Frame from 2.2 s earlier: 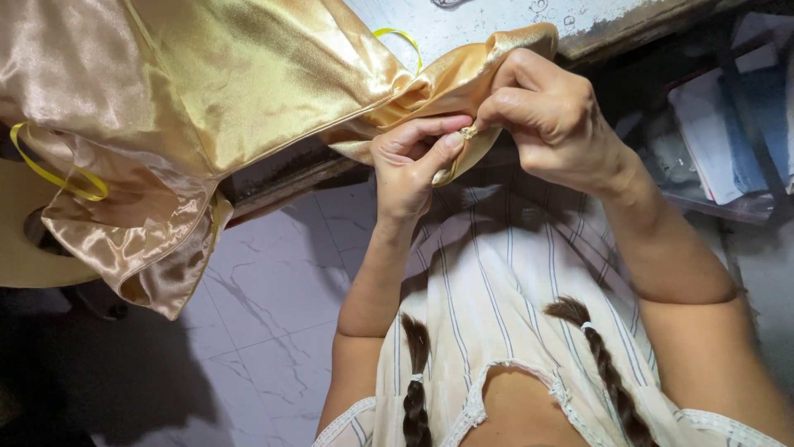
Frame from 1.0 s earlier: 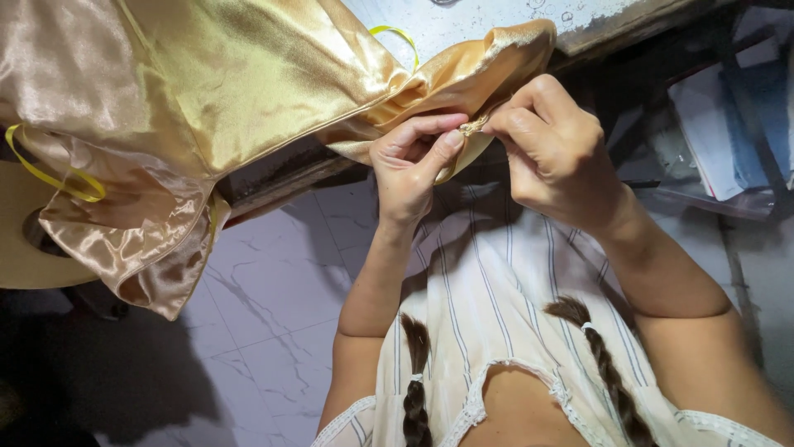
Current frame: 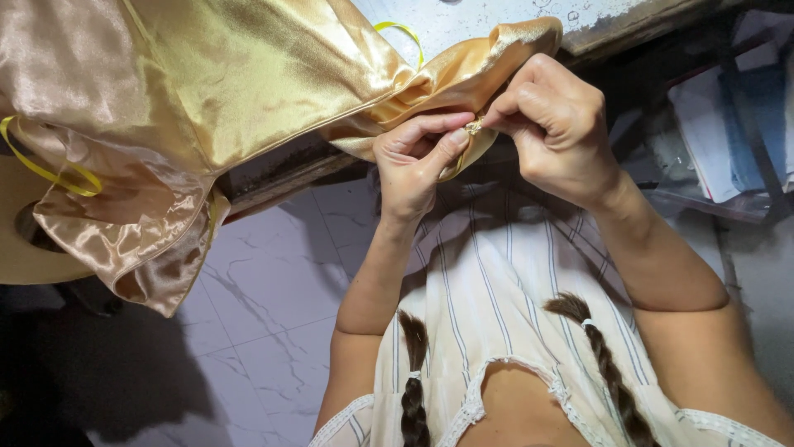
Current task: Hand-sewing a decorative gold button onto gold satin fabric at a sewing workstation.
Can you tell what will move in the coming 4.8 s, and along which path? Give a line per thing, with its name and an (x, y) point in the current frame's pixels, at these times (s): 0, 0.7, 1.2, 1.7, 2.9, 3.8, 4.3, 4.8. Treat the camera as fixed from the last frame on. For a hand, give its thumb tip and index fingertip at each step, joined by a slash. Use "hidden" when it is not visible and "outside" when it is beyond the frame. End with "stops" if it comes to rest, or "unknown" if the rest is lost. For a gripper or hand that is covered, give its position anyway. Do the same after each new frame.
sewing needle with yellow thread: (483, 122) (483, 125) (486, 123) hidden (490, 120) (600, 78) (480, 132) (477, 132)
left hand: (465, 133)/(464, 116) (465, 131)/(462, 115) (469, 131)/(466, 117) (468, 126)/(463, 116) (464, 122)/(455, 105) (466, 123)/(466, 105) (459, 120)/(453, 98) (459, 121)/(451, 99)
right hand: (491, 102)/(490, 120) (480, 116)/(485, 127) (518, 113)/(513, 144) (484, 113)/(479, 124) (485, 132)/(502, 124) (736, 92)/(730, 96) (483, 131)/(485, 128) (487, 135)/(482, 131)

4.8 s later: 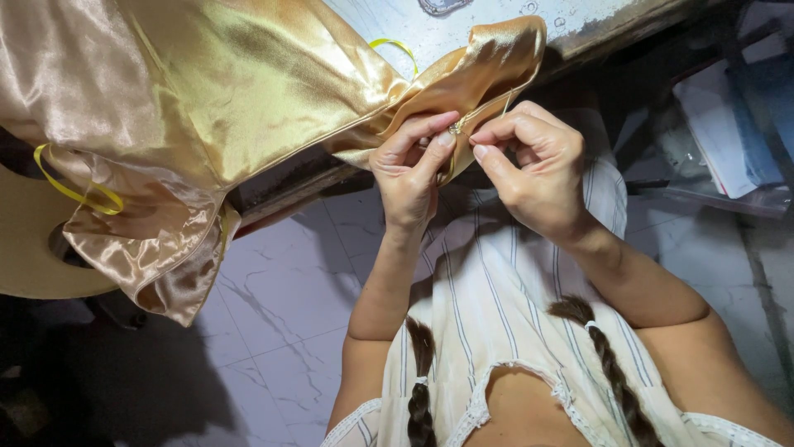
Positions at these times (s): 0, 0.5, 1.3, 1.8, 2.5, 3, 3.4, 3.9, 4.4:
decorative gold button: (454, 129) (453, 128) (468, 129) (472, 130) (450, 127) (452, 131) (453, 130) (462, 132) (464, 131)
sewing needle with yellow thread: (471, 140) (467, 136) (475, 133) (488, 85) (445, 188) (467, 138) (465, 139) (471, 134) (465, 128)
left hand: (454, 130)/(445, 110) (451, 130)/(443, 111) (468, 133)/(459, 116) (462, 134)/(464, 125) (451, 134)/(443, 116) (451, 132)/(442, 114) (452, 133)/(444, 114) stops
right hand: (481, 143)/(476, 139) (473, 135)/(471, 134) (477, 120)/(494, 125) (525, 71)/(521, 87) (460, 197)/(454, 204) (477, 136)/(472, 138) (476, 137)/(472, 138) (468, 129)/(480, 128) (468, 138)/(453, 137)

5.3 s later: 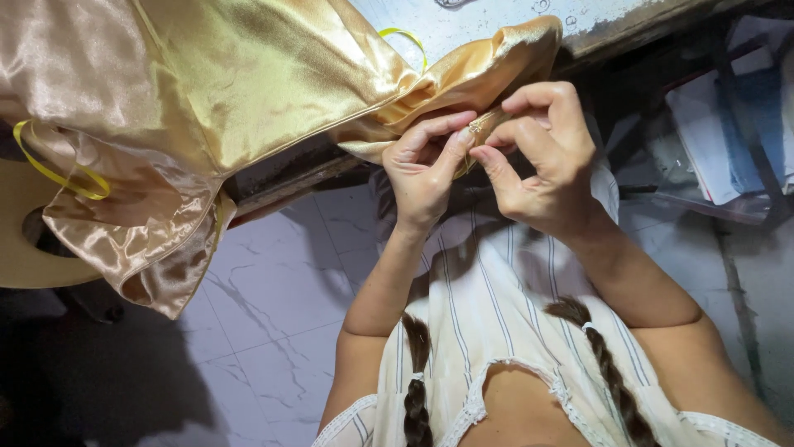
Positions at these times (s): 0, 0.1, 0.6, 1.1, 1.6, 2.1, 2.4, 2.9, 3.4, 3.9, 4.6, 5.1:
sewing needle with yellow thread: (473, 148) (478, 144) (477, 131) (581, 60) (511, 130) (484, 140) (479, 138) (482, 135) (487, 130) (488, 122) (568, 104) (503, 121)
left hand: (466, 131)/(466, 115) (466, 131)/(466, 115) (472, 131)/(469, 118) (475, 132)/(477, 116) (467, 131)/(464, 113) (466, 129)/(458, 110) (467, 129)/(458, 110) (468, 127)/(459, 108) (473, 128)/(466, 110) (474, 127)/(468, 111) (476, 152)/(509, 123) (479, 104)/(487, 101)
right hand: (476, 140)/(491, 141) (483, 144)/(488, 140) (488, 121)/(490, 122) (650, 70)/(632, 82) (504, 140)/(507, 147) (488, 138)/(491, 140) (486, 135)/(487, 136) (483, 133)/(492, 132) (494, 131)/(496, 145) (493, 119)/(498, 122) (696, 43)/(706, 66) (716, 140)/(651, 163)

